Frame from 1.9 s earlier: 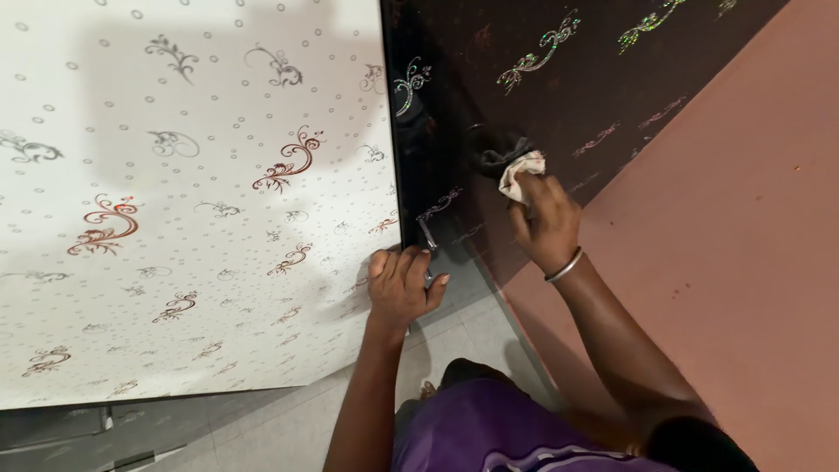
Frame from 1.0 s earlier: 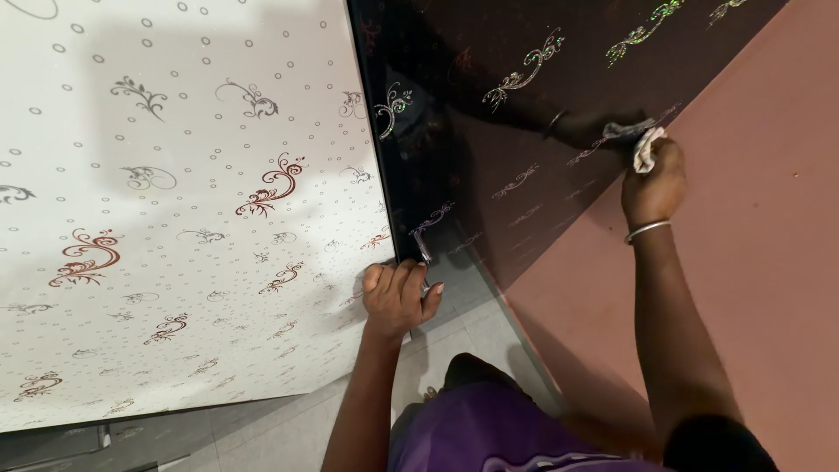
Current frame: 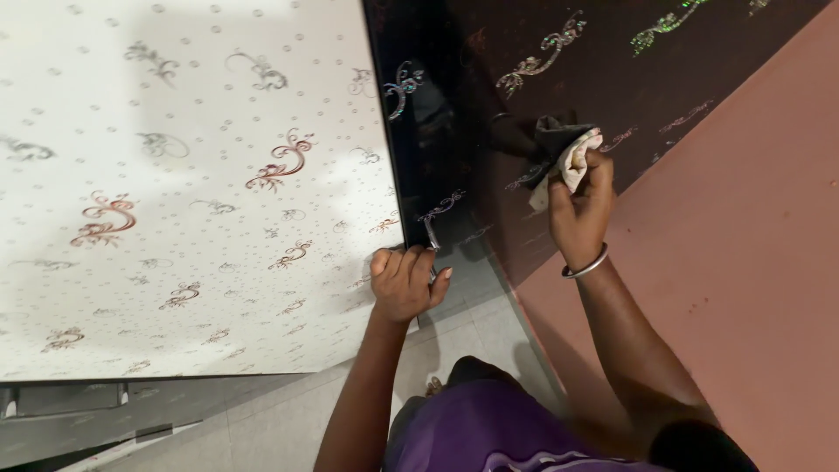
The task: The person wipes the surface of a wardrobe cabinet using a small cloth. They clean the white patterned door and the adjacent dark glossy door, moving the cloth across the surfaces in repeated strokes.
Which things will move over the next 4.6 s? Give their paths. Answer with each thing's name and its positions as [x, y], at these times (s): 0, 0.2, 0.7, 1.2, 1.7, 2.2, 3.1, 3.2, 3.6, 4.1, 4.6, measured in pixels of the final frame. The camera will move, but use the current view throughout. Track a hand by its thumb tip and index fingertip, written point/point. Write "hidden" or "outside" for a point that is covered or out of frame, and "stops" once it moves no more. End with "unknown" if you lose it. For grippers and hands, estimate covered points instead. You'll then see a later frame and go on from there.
small floral white cloth: [572, 163] [536, 171] [494, 226] [476, 217] [401, 239] [448, 238] [433, 262] [435, 263] [437, 252] [435, 274] [470, 258]
left hand: [446, 264]/[428, 250] [444, 265]/[426, 249] [442, 268]/[423, 253] [442, 268]/[422, 254] [438, 265]/[424, 257] [442, 273]/[425, 263] [443, 276]/[422, 274] [443, 275]/[422, 272] [443, 276]/[421, 268] [446, 276]/[423, 263] [430, 274]/[414, 269]
right hand: [559, 177]/[574, 158] [536, 183]/[537, 172] [499, 238]/[496, 225] [471, 229]/[478, 212] [412, 254]/[403, 237] [458, 250]/[449, 235] [440, 283]/[436, 273] [440, 283]/[437, 275] [444, 265]/[437, 252] [437, 281]/[433, 274] [479, 265]/[473, 255]

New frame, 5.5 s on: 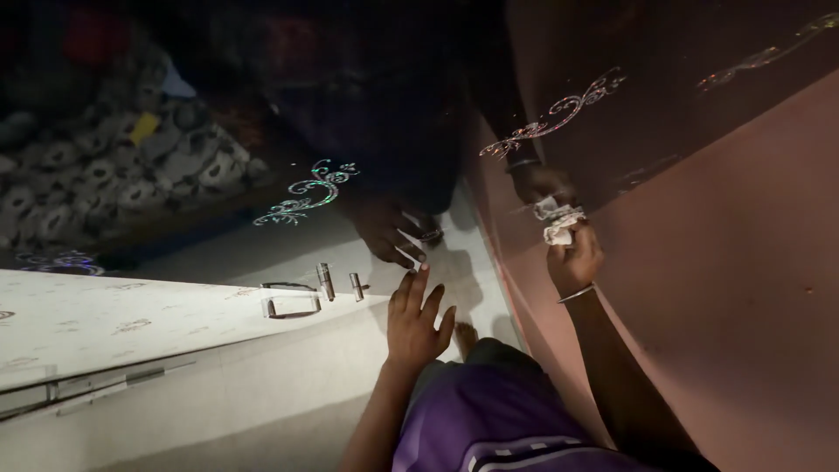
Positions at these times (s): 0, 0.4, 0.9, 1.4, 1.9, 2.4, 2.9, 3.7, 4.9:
small floral white cloth: [562, 228] [583, 221] [544, 221] [581, 193] [534, 215] [540, 225] [555, 199] [523, 211] [440, 250]
left hand: [451, 307]/[439, 287] [458, 301]/[444, 279] [469, 299]/[452, 273] [460, 304]/[443, 274] [460, 308]/[441, 273] [463, 311]/[443, 277] [457, 313]/[437, 277] [451, 317]/[429, 282] [409, 323]/[389, 287]
right hand: [561, 235]/[568, 224] [575, 224]/[580, 217] [535, 224]/[543, 214] [581, 195]/[596, 175] [531, 218]/[530, 214] [538, 221]/[535, 216] [555, 196]/[553, 193] [505, 220]/[515, 210] [435, 261]/[439, 251]

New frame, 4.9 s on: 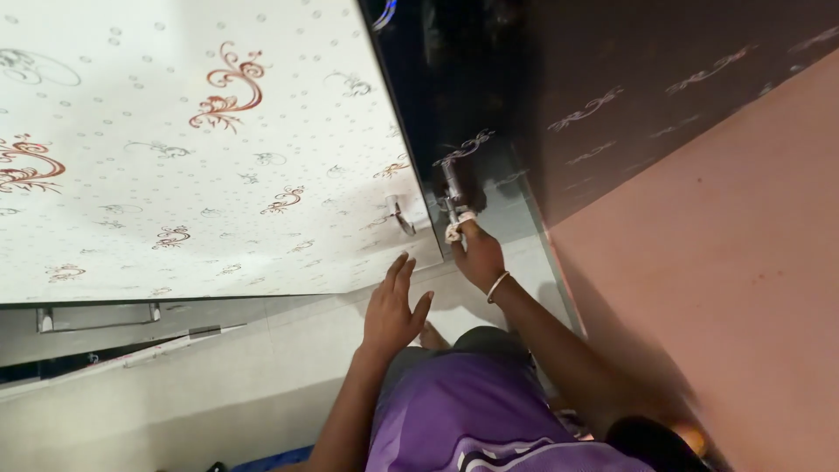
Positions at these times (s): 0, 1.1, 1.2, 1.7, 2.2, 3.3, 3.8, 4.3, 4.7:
small floral white cloth: [459, 227] [501, 223] [493, 227] [622, 191] [736, 138] [721, 137] [664, 152] [647, 151] [678, 142]
left hand: [429, 295]/[410, 259] [409, 255]/[414, 246] [415, 253]/[419, 249] [423, 245]/[424, 242] [408, 244]/[404, 238] [402, 238]/[396, 231] [405, 235]/[400, 231] [395, 236]/[381, 226] [434, 249]/[417, 230]
right hand: [453, 237]/[457, 228] [494, 233]/[501, 220] [490, 238]/[495, 225] [621, 194]/[630, 185] [725, 148]/[738, 142] [718, 138]/[727, 136] [654, 157]/[660, 154] [634, 159]/[645, 153] [666, 158]/[677, 148]

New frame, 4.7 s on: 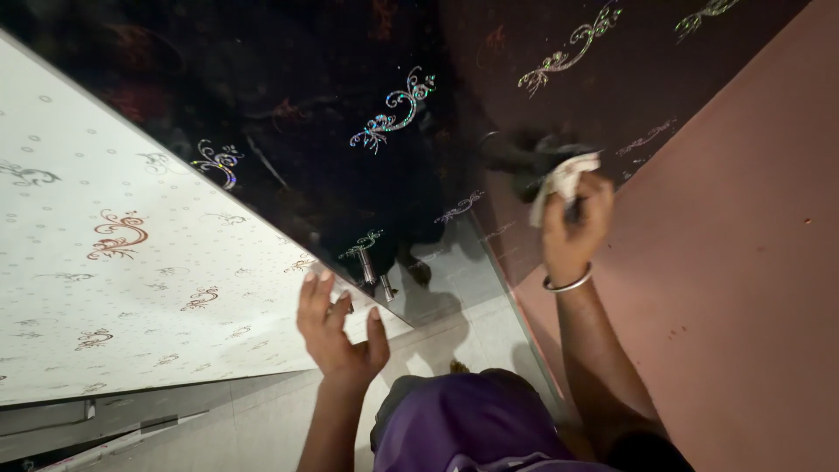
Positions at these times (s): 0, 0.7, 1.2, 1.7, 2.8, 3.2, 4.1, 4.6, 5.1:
small floral white cloth: [565, 180] [547, 188] [713, 77] [540, 136] [367, 158] [371, 90] [288, 34] outside outside
left hand: [371, 303]/[348, 288] [409, 308]/[381, 274] [409, 325]/[388, 289] [413, 341]/[395, 304] [407, 355]/[395, 312] [398, 340]/[383, 303] [400, 209]/[390, 174] [401, 213]/[347, 186] [403, 111]/outside
right hand: [560, 193]/[565, 184] [538, 205]/[542, 194] [675, 117]/[688, 91] [521, 166]/[529, 158] [381, 191]/[343, 178] [390, 134]/[347, 114] [306, 96]/[235, 60] [275, 75]/outside [342, 127]/[322, 59]

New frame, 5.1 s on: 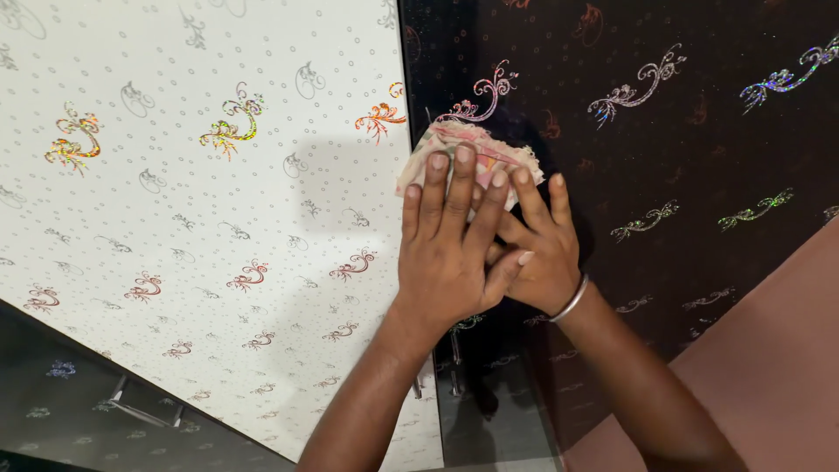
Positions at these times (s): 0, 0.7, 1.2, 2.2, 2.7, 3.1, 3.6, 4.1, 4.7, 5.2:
small floral white cloth: [467, 160] [469, 123] [475, 26] [523, 141] [518, 113] [566, 121] [702, 145] [730, 150] outside outside
left hand: [527, 242]/[501, 168] [501, 176]/[512, 115] [511, 88]/outside [489, 221]/[491, 201] [475, 220]/[470, 200] [462, 246]/[455, 216] [450, 263]/[440, 233] stops
right hand: [469, 239]/[472, 196] [504, 289]/[494, 267] [508, 297]/[501, 276] [490, 233]/[493, 162] [484, 174]/[474, 124] [561, 166]/[566, 117] [727, 168]/[729, 119] [725, 191]/[735, 164] outside [820, 123]/outside

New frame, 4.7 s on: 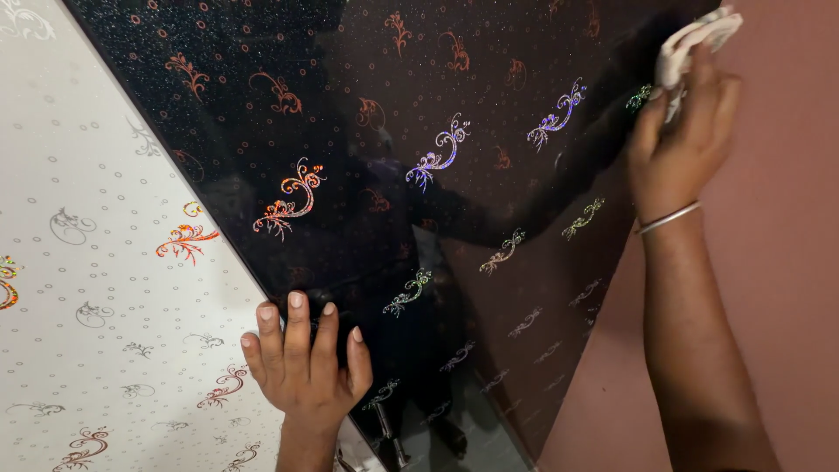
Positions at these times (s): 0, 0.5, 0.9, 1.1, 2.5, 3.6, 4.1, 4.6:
small floral white cloth: [691, 50] [626, 69] [672, 7] outside outside [432, 99] outside outside
right hand: [669, 113]/[690, 61] [610, 119]/[620, 57] [657, 70]/[659, 9] [709, 20]/[702, 12] outside [438, 156]/[400, 106] outside [392, 41]/outside

